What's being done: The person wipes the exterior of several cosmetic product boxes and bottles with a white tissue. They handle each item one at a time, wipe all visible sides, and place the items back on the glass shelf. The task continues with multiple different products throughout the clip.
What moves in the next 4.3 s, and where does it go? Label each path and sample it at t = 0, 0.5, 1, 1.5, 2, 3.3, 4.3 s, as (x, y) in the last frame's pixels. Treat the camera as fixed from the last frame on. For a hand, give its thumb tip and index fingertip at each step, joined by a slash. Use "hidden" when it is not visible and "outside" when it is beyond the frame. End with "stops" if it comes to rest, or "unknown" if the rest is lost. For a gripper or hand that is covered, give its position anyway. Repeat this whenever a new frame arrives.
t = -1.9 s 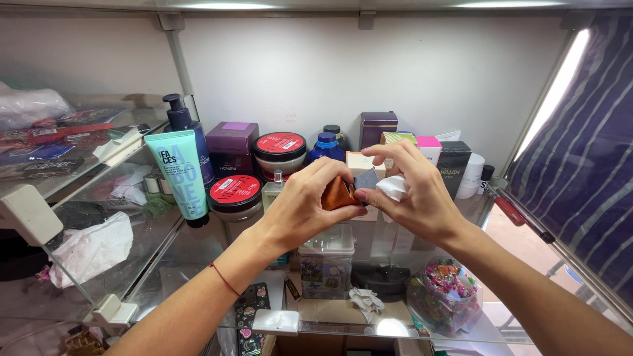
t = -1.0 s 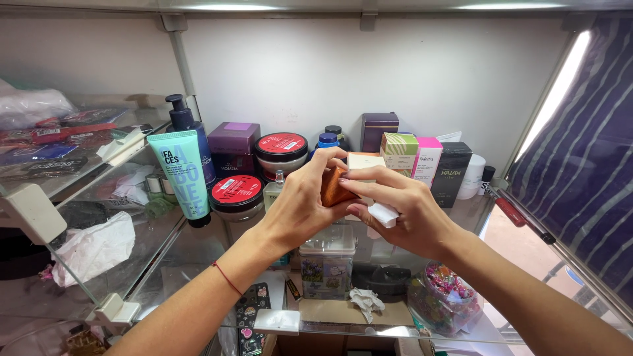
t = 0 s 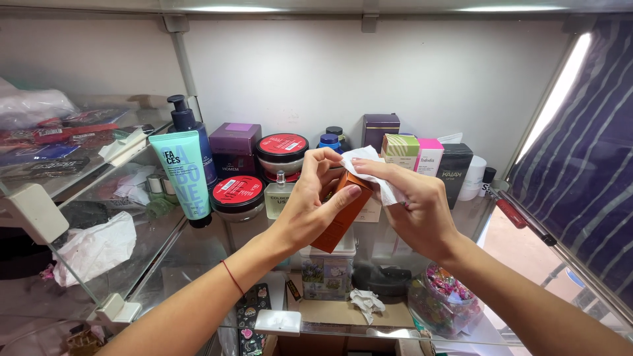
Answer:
orange Tukumã product box: (340, 212) (335, 210) (332, 188) (328, 178) (326, 202) (299, 168) (328, 203)
white tissue: (372, 172) (377, 183) (342, 205) (328, 216) (357, 173) (325, 213) (375, 159)
left hand: (361, 190)/(344, 163) (346, 172)/(350, 159) (315, 153)/(330, 155) (301, 142)/(343, 148) (333, 155)/(348, 161) (269, 124)/(307, 139) (328, 158)/(352, 167)
right hand: (372, 182)/(354, 171) (381, 190)/(355, 177) (349, 233)/(319, 229) (348, 246)/(306, 245) (372, 199)/(336, 178) (320, 251)/(299, 239) (392, 177)/(371, 149)

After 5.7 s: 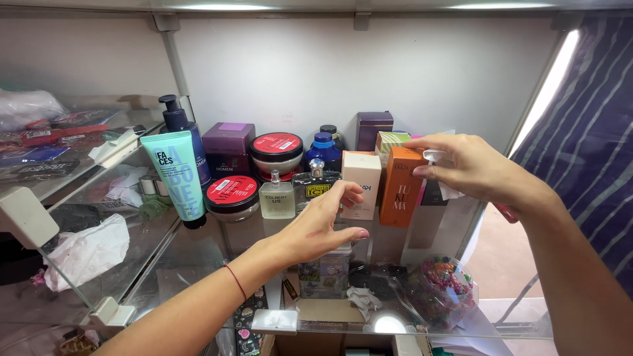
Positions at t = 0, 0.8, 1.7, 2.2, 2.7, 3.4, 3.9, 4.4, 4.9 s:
orange Tukumã product box: (401, 188) (394, 183) (388, 203) stops
white tissue: (441, 173) (422, 160) (404, 345) hidden hidden (388, 202) (396, 201) (394, 203) (387, 197)
silver and teal carton: hidden hidden outside outside outside (342, 201) (340, 202) (341, 203) (344, 205)
left hand: (366, 235)/(362, 197) (368, 245)/(369, 199) (338, 186)/(328, 203) (340, 186)/(334, 205) (339, 184)/(338, 202) (357, 228)/(350, 179) (352, 214)/(357, 179) stops
right hand: (416, 171)/(405, 148) (403, 174)/(398, 146) outside unknown

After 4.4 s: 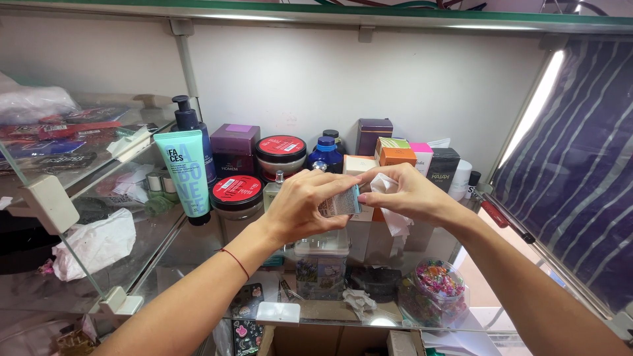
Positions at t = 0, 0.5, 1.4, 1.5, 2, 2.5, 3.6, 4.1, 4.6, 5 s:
white tissue: (392, 205) (385, 198) (407, 206) (403, 208) (403, 205) (397, 203) (403, 207) (411, 205) (425, 185) (414, 200)
silver and teal carton: (341, 203) (345, 205) (345, 191) (343, 190) (338, 184) (339, 182) (349, 176) (350, 175) (345, 180) (347, 232)
teal sunscreen stick: hidden hidden hidden hidden hidden hidden hidden hidden (389, 154) (368, 186)
white sunscreen cap: hidden hidden hidden hidden hidden hidden hidden hidden (407, 132) (378, 160)
left hand: (350, 213)/(357, 181) (353, 216)/(360, 182) (347, 210)/(350, 167) (347, 208)/(349, 168) (342, 198)/(343, 161) (342, 198)/(341, 162) (337, 184)/(357, 167) (346, 189)/(353, 164) (347, 198)/(345, 164) (344, 243)/(349, 214)
right hand: (360, 200)/(354, 185) (361, 209)/(363, 175) (376, 182)/(360, 174) (375, 182)/(357, 180) (362, 186)/(366, 187) (356, 185)/(352, 171) (359, 189)/(362, 175) (366, 181)/(369, 178) (422, 120)/(417, 124) (389, 145)/(388, 143)

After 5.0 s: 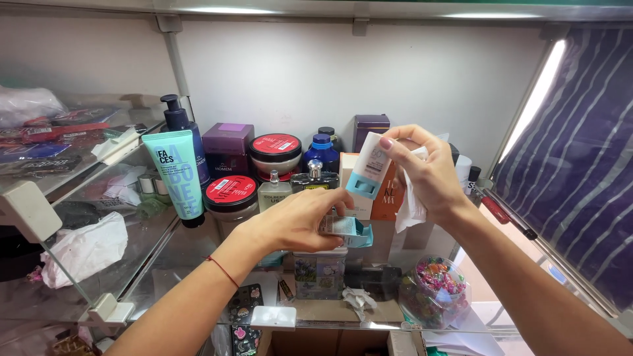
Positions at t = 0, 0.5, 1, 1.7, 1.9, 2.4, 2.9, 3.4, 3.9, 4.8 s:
white tissue: (411, 198) (399, 208) (393, 212) (414, 193) (423, 179) (398, 202) (397, 197) (390, 155) (370, 162) (342, 167)
teal sunscreen stick: (364, 184) (344, 198) (330, 191) (340, 179) (332, 169) (330, 163) (331, 166) (343, 179) (337, 175) (323, 158)
white sunscreen cap: (374, 157) (349, 174) (344, 172) (379, 136) (391, 149) (381, 222) (376, 232) stops
left hand: (341, 243)/(346, 213) (348, 196)/(343, 187) (347, 190)/(342, 187) (346, 192)/(339, 181) (338, 179)/(332, 173) (331, 171)/(329, 163) (333, 176)/(332, 169) (344, 189)/(341, 183) (339, 180)/(339, 178) (311, 152)/(334, 167)
right hand: (385, 142)/(385, 139) (357, 172)/(357, 154) (354, 178)/(349, 157) (394, 135)/(389, 119) (389, 143)/(395, 133) (374, 220)/(384, 209) (380, 209)/(381, 203) (393, 161)/(377, 135) (376, 176)/(358, 151) (350, 199)/(317, 184)

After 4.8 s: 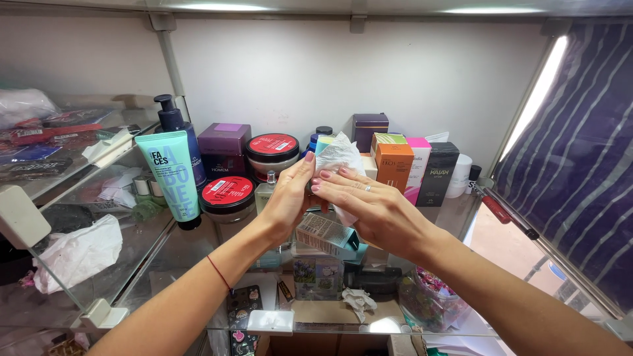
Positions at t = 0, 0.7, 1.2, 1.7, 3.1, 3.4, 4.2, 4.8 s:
white tissue: (341, 168) (347, 156) (342, 157) (341, 165) (386, 201) (388, 219) (401, 180) (406, 171)
teal sunscreen stick: (322, 158) (319, 160) (320, 184) (310, 152) (314, 161) (318, 161) (328, 175) (330, 178)
white sunscreen cap: (376, 235) (376, 235) (376, 235) (376, 235) (376, 235) (376, 233) (363, 169) (372, 146)
left hand: (310, 153)/(333, 167) (302, 147)/(329, 161) (319, 155)/(342, 167) (298, 137)/(327, 140) (306, 146)/(316, 132) (319, 150)/(329, 145) (350, 194)/(339, 154) (347, 196)/(339, 161)
right hand: (349, 200)/(316, 186) (353, 192)/(324, 174) (345, 195)/(317, 181) (344, 205)/(315, 195) (368, 217)/(371, 210) (365, 253)/(364, 220) (353, 186)/(360, 150) (361, 176)/(380, 121)

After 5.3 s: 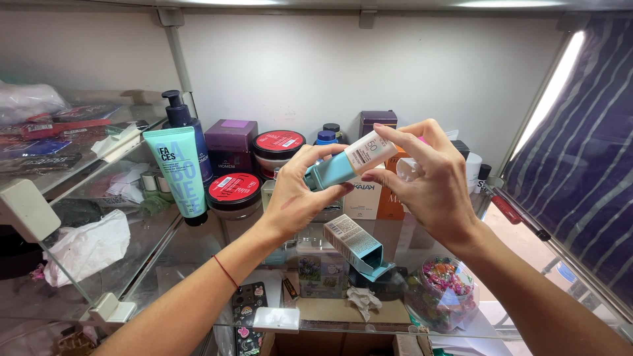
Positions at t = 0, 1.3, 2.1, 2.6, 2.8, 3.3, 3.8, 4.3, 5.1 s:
white tissue: (408, 174) (378, 197) (394, 191) (340, 178) (341, 173) (363, 167) (340, 175) (342, 183) (367, 143)
teal sunscreen stick: (331, 172) (348, 197) (336, 185) (324, 192) (319, 195) (330, 200) hidden hidden (342, 186)
white sunscreen cap: (370, 151) (349, 169) (338, 155) (340, 165) (340, 168) (342, 178) (343, 162) (344, 146) (348, 166)
left hand: (351, 187)/(347, 149) (346, 172)/(371, 178) (338, 161)/(354, 157) (301, 134)/(361, 159) (287, 137)/(359, 155) (303, 151)/(359, 163) (325, 149)/(348, 149) (304, 135)/(341, 132) (339, 160)/(353, 139)
right hand: (366, 175)/(378, 128) (337, 216)/(366, 134) (354, 205)/(377, 134) (345, 209)/(319, 198) (349, 201)/(315, 189) (370, 180)/(345, 151) (360, 204)/(324, 184) (351, 201)/(319, 186) (370, 170)/(342, 147)

